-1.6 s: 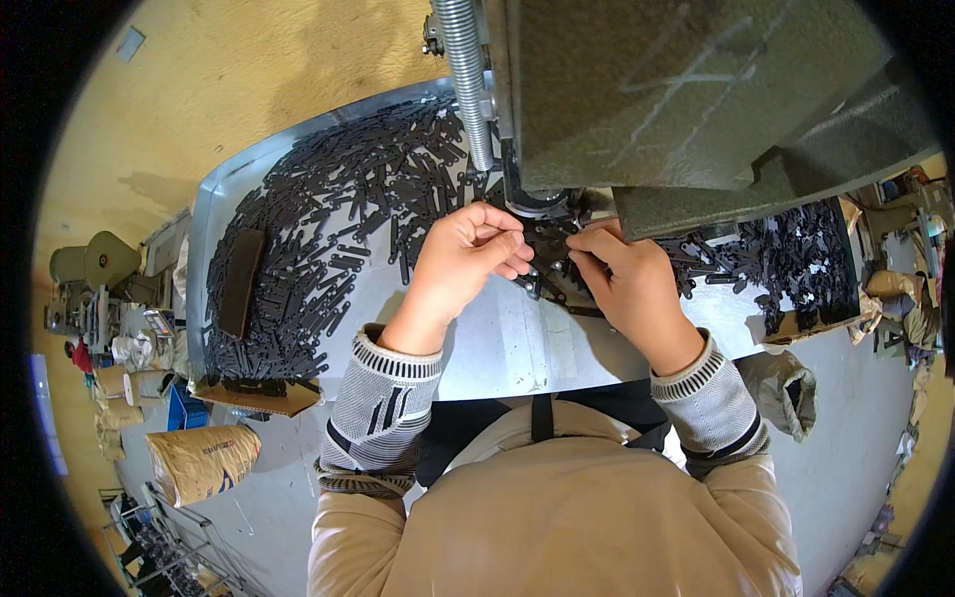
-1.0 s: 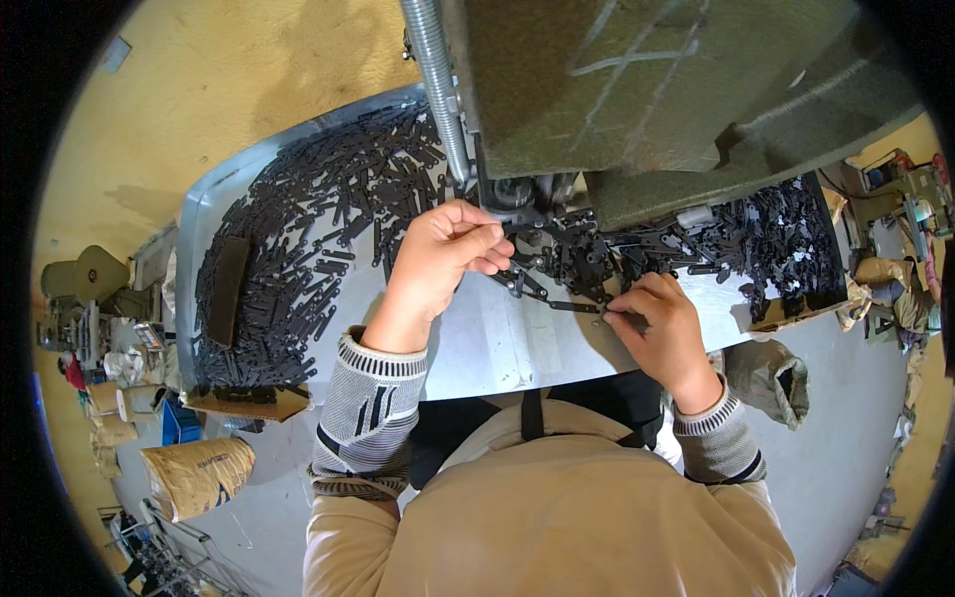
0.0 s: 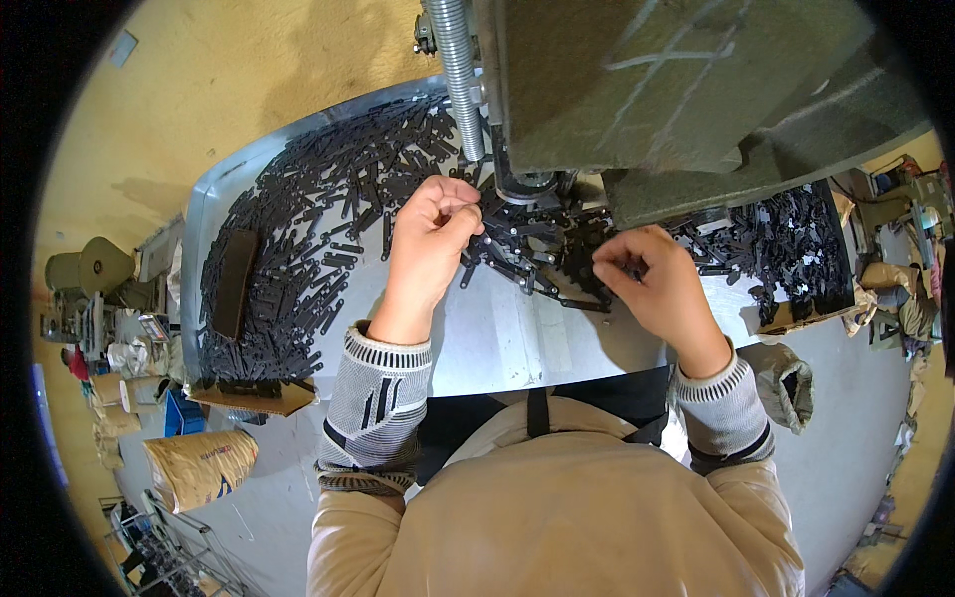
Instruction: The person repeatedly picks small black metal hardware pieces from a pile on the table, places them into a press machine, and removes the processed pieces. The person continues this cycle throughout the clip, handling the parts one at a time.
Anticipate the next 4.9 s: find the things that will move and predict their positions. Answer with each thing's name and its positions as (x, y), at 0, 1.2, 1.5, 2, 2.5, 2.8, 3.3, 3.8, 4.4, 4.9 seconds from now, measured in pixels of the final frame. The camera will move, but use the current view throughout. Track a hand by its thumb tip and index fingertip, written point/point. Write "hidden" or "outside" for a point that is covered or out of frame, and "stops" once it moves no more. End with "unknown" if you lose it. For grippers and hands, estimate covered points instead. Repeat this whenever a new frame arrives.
long black metal strip: hidden (513, 220) (532, 223) (526, 227) (524, 225) (511, 214) (502, 224) hidden hidden hidden
short black metal link: hidden (615, 250) (580, 235) (570, 241) (562, 228) (551, 218) (542, 228) hidden hidden hidden
long black metal strip: hidden hidden hidden hidden hidden hidden hidden (464, 279) (458, 283) (529, 228)
short black metal link: hidden hidden hidden hidden hidden hidden hidden hidden (645, 269) (586, 231)
left hand: (474, 210)/(475, 197) (498, 211)/(495, 211) (517, 216)/(517, 221) (514, 225)/(514, 227) (509, 222)/(509, 224) (476, 201)/(483, 200) (473, 206)/(476, 195) (454, 225)/(444, 215) (445, 300)/(437, 294) (525, 243)/(516, 241)
right hand: (602, 272)/(605, 265) (617, 251)/(602, 245) (594, 237)/(583, 231) (593, 250)/(595, 248) (640, 303)/(649, 289) (610, 288)/(613, 268) (568, 244)/(566, 220) (600, 277)/(614, 267) (638, 269)/(643, 262) (604, 243)/(602, 249)

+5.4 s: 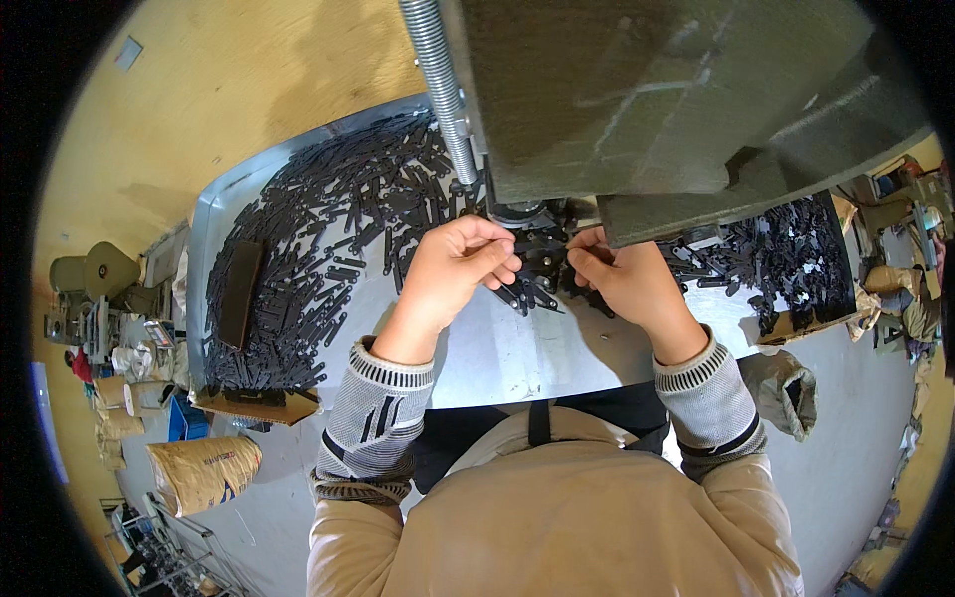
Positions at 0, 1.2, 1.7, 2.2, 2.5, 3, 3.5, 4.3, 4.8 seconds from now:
long black metal strip: (525, 243) (484, 238) (501, 244) hidden hidden hidden hidden hidden hidden
short black metal link: (561, 248) (529, 239) (540, 244) hidden hidden hidden hidden hidden hidden
long black metal strip: hidden hidden hidden hidden (456, 270) (449, 277) (522, 245) (522, 244) (522, 236)
short black metal link: hidden hidden hidden hidden hidden (601, 278) (577, 246) (561, 252) (567, 240)
left hand: (510, 245)/(511, 241) (457, 224)/(458, 211) (476, 226)/(476, 215) (461, 223)/(454, 215) (455, 276)/(439, 273) (444, 294)/(437, 287) (512, 256)/(507, 247) (510, 244)/(510, 244) (501, 234)/(504, 236)
right hand: (574, 251)/(576, 252) (559, 252)/(559, 235) (611, 278)/(612, 266) (615, 312)/(621, 308) (628, 306)/(631, 301) (614, 292)/(617, 290) (589, 250)/(587, 256) (600, 283)/(606, 270) (606, 281)/(610, 277)

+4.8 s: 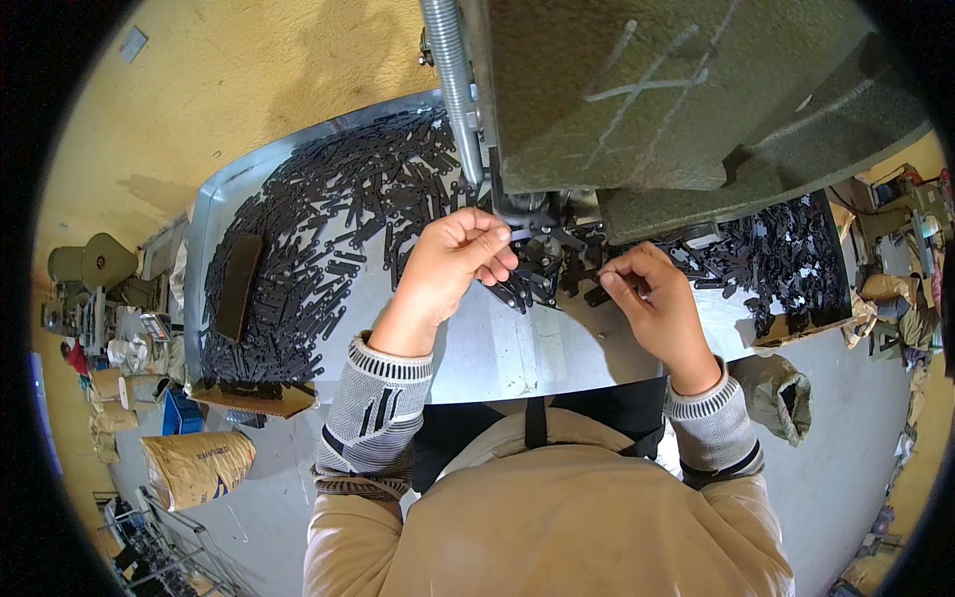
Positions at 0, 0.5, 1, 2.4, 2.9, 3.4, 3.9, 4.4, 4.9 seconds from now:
long black metal strip: (522, 234) (488, 236) (492, 243) hidden hidden hidden hidden hidden hidden
short black metal link: (567, 239) (530, 237) (535, 245) hidden hidden hidden hidden hidden hidden
long black metal strip: hidden hidden hidden (445, 226) (537, 227) (529, 240) (533, 243) (531, 233) (493, 227)
short black metal link: hidden hidden hidden (600, 254) (599, 247) (570, 246) (568, 249) (566, 238) (537, 230)
left hand: (501, 231)/(505, 234) (463, 224)/(467, 212) (459, 231)/(460, 214) (447, 232)/(446, 225) (528, 225)/(525, 223) (532, 248)/(528, 241) (518, 238)/(518, 243) (511, 228)/(514, 232) (469, 215)/(468, 212)
right hand: (605, 280)/(608, 276) (561, 233)/(568, 206) (596, 278)/(581, 265) (614, 264)/(614, 253) (605, 255)/(602, 256) (579, 243)/(577, 251) (592, 281)/(595, 268) (588, 279)/(591, 276) (563, 228)/(572, 216)

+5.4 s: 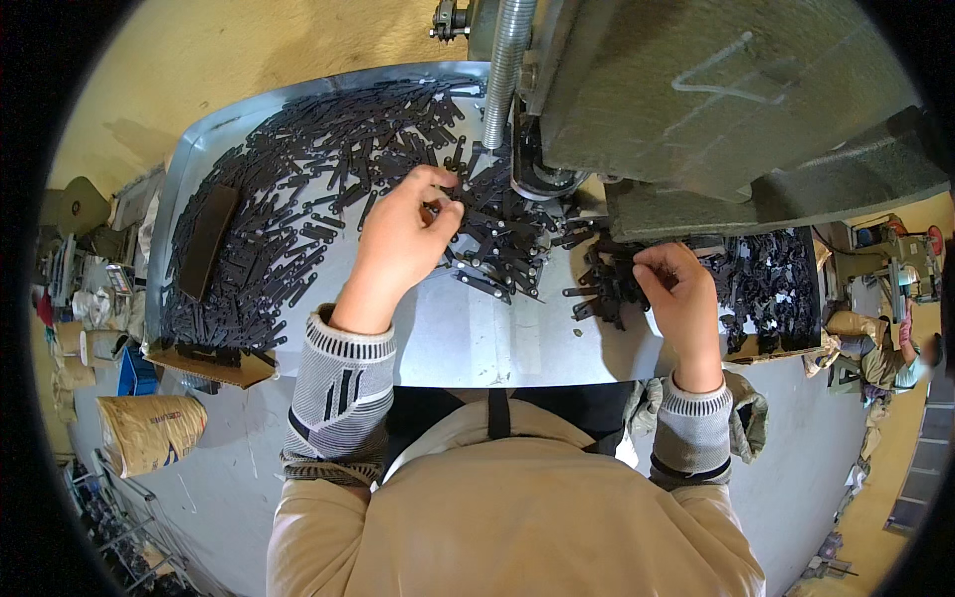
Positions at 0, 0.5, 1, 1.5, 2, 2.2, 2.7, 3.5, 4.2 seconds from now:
long black metal strip: hidden (435, 270) (437, 297) stops
long black metal strip: hidden hidden hidden (439, 220) (471, 168) (509, 215) (513, 216) (528, 226) (514, 226)
short black metal link: hidden hidden (623, 274) (610, 256) (599, 242) (590, 238) (584, 243) (571, 237) (548, 242)
left hand: (451, 208)/(453, 195) (434, 279)/(428, 267) (438, 250)/(430, 241) (441, 234)/(440, 220) (472, 219)/(461, 213) (512, 224)/(505, 216) (512, 220)/(507, 213) (518, 237)/(510, 227) (502, 227)/(499, 229)
right hand: (642, 268)/(644, 263) (624, 287)/(632, 286) (624, 264)/(624, 263) (617, 262)/(614, 258) (610, 252)/(606, 250) (595, 247)/(588, 254) (592, 246)/(586, 253) (582, 247)/(577, 245) (617, 315)/(626, 299)

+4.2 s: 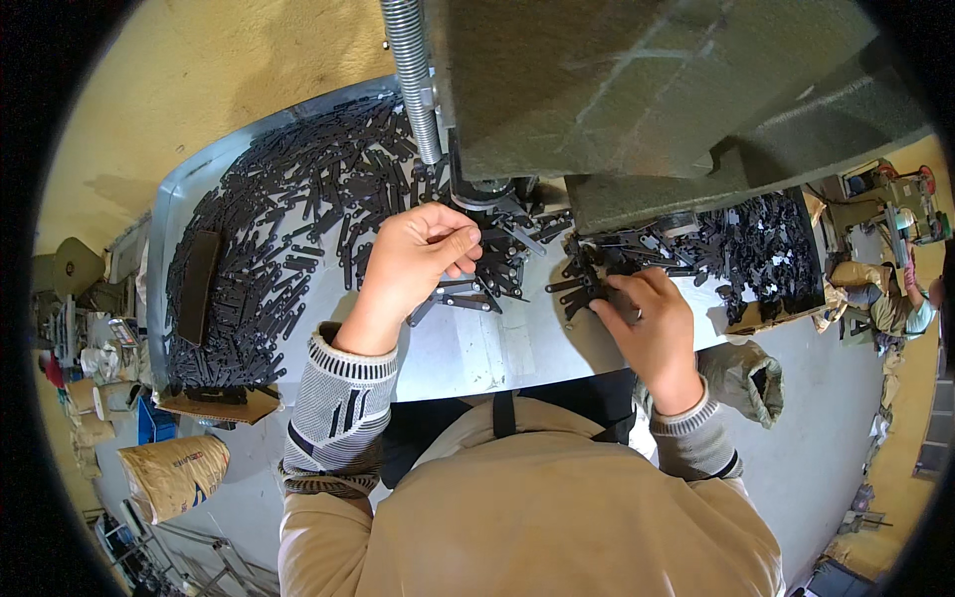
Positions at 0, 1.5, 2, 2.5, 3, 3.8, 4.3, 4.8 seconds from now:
long black metal strip: hidden hidden (406, 232) (405, 217) (497, 233) (490, 231) (454, 227) (459, 225)
short black metal link: hidden hidden (610, 273) (566, 251) (540, 236) (531, 234) (501, 231) (505, 226)
left hand: (477, 231)/(475, 233) (420, 217)/(410, 203) (420, 233)/(398, 229) (416, 224)/(403, 219) (489, 245)/(481, 239) (475, 228)/(476, 231) (428, 208)/(434, 199) (434, 208)/(432, 196)
right hand: (607, 303)/(614, 284) (621, 290)/(619, 274) (619, 284)/(614, 273) (574, 263)/(572, 249) (551, 242)/(559, 231) (615, 310)/(612, 296) (549, 238)/(556, 226) (551, 224)/(557, 202)

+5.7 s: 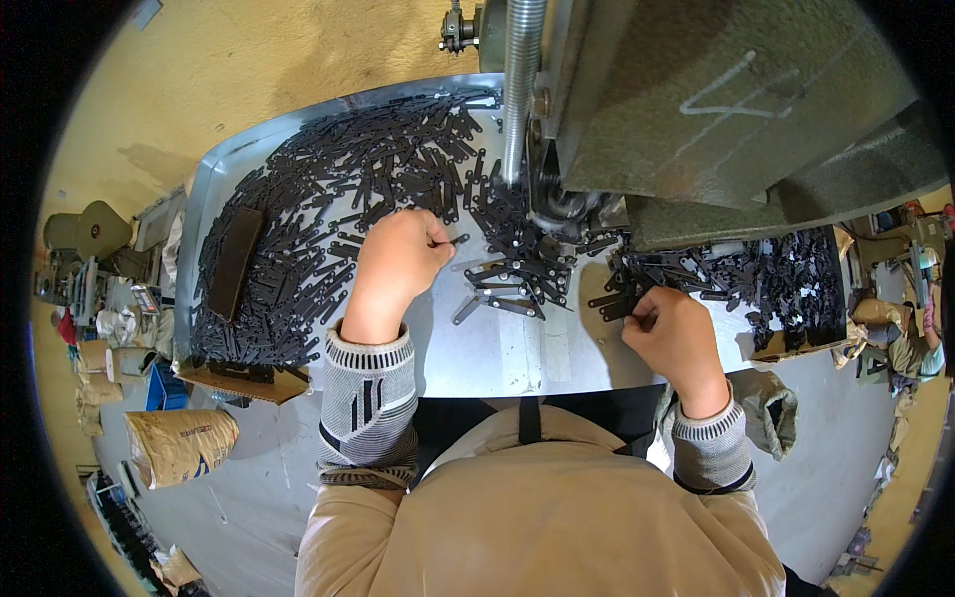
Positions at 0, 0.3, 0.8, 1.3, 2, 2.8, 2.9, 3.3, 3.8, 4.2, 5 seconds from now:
long black metal strip: (454, 242) (468, 249) (552, 240) (547, 240) (540, 228) (511, 232) (512, 235) hidden hidden hidden hidden
short black metal link: (634, 316) (643, 291) (598, 244) (573, 250) (580, 246) (556, 239) (554, 244) hidden hidden hidden hidden
bunch of riveted black metal hinges: (515, 281) (515, 281) (515, 281) (515, 281) (515, 281) (515, 281) (515, 281) (515, 281) (515, 281) (531, 304) (510, 323)
left hand: (448, 254)/(436, 245) (453, 247)/(445, 239) (551, 251)/(540, 243) (530, 243)/(526, 237) (521, 231)/(523, 234) (489, 215)/(493, 204) (494, 218)/(496, 206) (452, 203)/(443, 201) (486, 237)/(485, 197) (546, 339)/(543, 278) (524, 213)/(502, 199)
right hand: (632, 321)/(644, 317) (643, 298)/(642, 280) (616, 249)/(607, 252) (586, 247)/(584, 251) (658, 306)/(661, 297) (590, 233)/(598, 210) (614, 243)/(621, 222) (634, 328)/(635, 312) (632, 326)/(635, 314) (632, 329)/(637, 316) (643, 284)/(645, 271)

